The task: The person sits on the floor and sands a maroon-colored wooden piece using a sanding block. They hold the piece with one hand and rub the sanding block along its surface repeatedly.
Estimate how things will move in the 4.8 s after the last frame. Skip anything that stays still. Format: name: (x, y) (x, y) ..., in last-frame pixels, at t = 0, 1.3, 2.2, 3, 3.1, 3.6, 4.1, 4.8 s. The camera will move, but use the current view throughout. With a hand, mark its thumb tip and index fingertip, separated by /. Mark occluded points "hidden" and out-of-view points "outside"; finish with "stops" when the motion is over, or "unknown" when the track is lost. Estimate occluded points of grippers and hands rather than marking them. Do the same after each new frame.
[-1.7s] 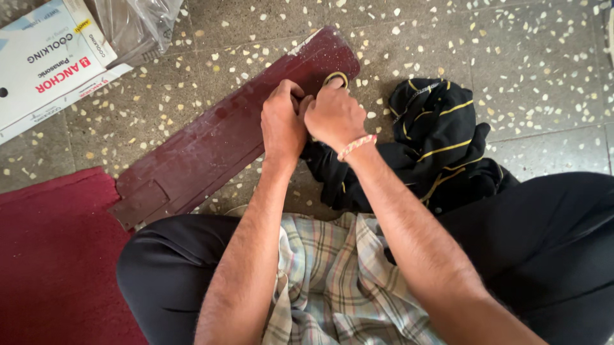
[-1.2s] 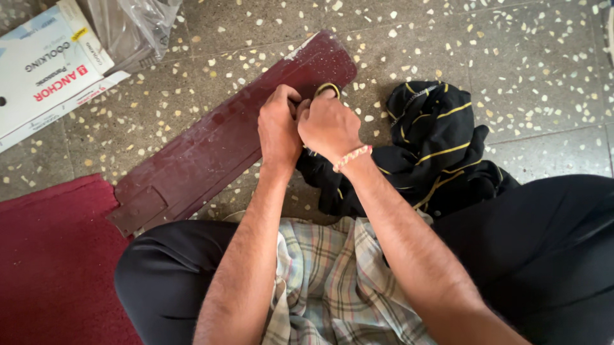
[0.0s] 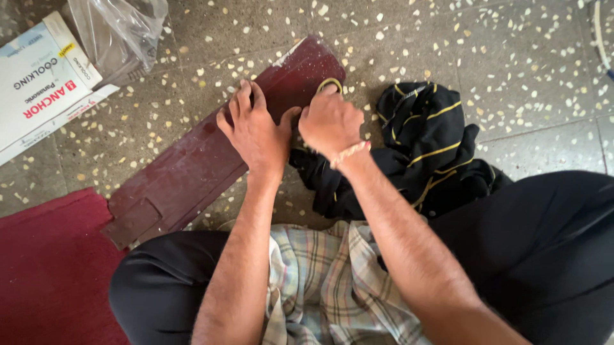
black cloth with yellow stripes: (411, 155) (412, 159) (414, 153) (409, 149) (412, 146) (380, 159) stops
right hand: (310, 110)/(330, 105) (315, 112)/(336, 103) (320, 111)/(337, 100) (333, 112)/(340, 87) (337, 114)/(340, 88) (348, 113)/(342, 86) (353, 111)/(345, 82) (353, 114)/(347, 88)

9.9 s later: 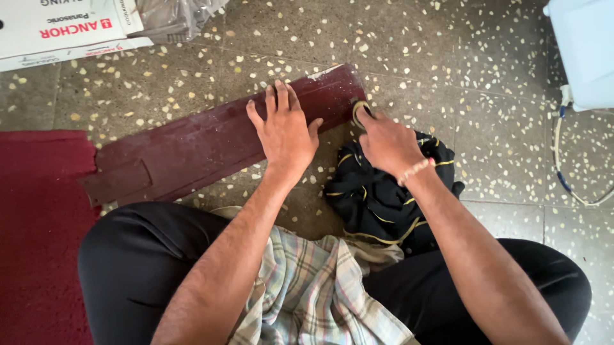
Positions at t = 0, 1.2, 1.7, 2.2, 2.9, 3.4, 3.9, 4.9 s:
black cloth with yellow stripes: (384, 190) (381, 198) (381, 193) (382, 195) (380, 200) (380, 203) (381, 196) (378, 196)
right hand: (365, 137)/(361, 108) (355, 145)/(353, 115) (355, 142)/(354, 111) (355, 140)/(354, 109) (348, 145)/(348, 116) (341, 154)/(345, 122) (342, 149)/(349, 117) (338, 148)/(342, 115)

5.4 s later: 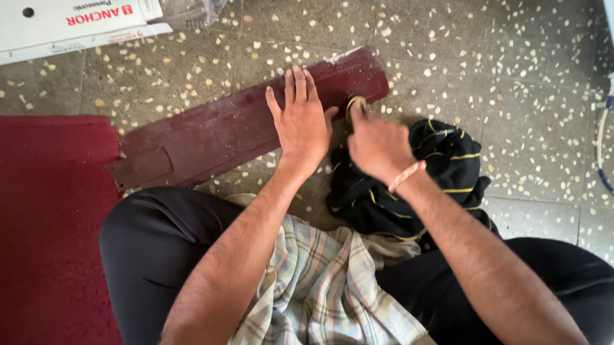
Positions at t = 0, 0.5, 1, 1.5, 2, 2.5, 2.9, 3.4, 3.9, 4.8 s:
black cloth with yellow stripes: (395, 194) (424, 176) (427, 176) stops
left hand: (333, 109)/(304, 72) (334, 111)/(305, 72) (335, 111)/(306, 73) (336, 110)/(307, 73) (336, 110)/(307, 72) (337, 110)/(307, 73) (336, 110)/(306, 74) (336, 111)/(306, 74) (333, 111)/(307, 74) (327, 120)/(308, 75)
right hand: (355, 140)/(360, 104) (347, 139)/(358, 115) (348, 140)/(361, 116) (347, 142)/(361, 115) (348, 144)/(361, 117) (344, 146)/(359, 117) (345, 146)/(360, 115) (346, 144)/(360, 115) (347, 145)/(357, 115) (352, 137)/(359, 109)

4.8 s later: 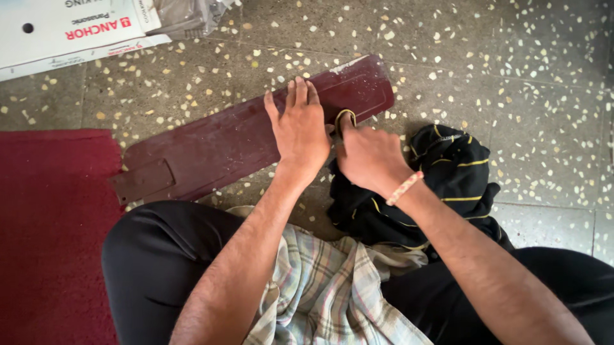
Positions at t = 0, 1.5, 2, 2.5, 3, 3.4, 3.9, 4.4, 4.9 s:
black cloth with yellow stripes: (430, 184) (403, 191) (405, 198) (400, 190) (400, 188) (401, 187) (400, 190) (402, 189) (404, 188)
right hand: (349, 144)/(357, 114) (357, 134)/(370, 97) (354, 133)/(364, 97) (357, 126)/(365, 87) (362, 122)/(365, 86) (368, 117)/(371, 84) (361, 120)/(354, 93) (379, 118)/(373, 92) (378, 109)/(372, 83)

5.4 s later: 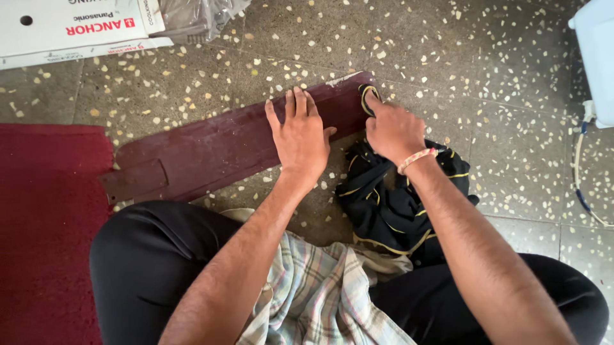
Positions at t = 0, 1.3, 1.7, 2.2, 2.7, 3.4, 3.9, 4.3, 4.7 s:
black cloth with yellow stripes: (393, 199) (400, 199) (404, 200) (405, 198) (404, 196) (407, 198) (408, 198) (405, 196) (402, 196)
right hand: (372, 122)/(368, 96) (385, 120)/(379, 96) (389, 122)/(383, 100) (390, 115)/(384, 88) (390, 113)/(383, 86) (397, 129)/(390, 104) (390, 118)/(385, 91) (386, 114)/(380, 89) (381, 113)/(374, 88)

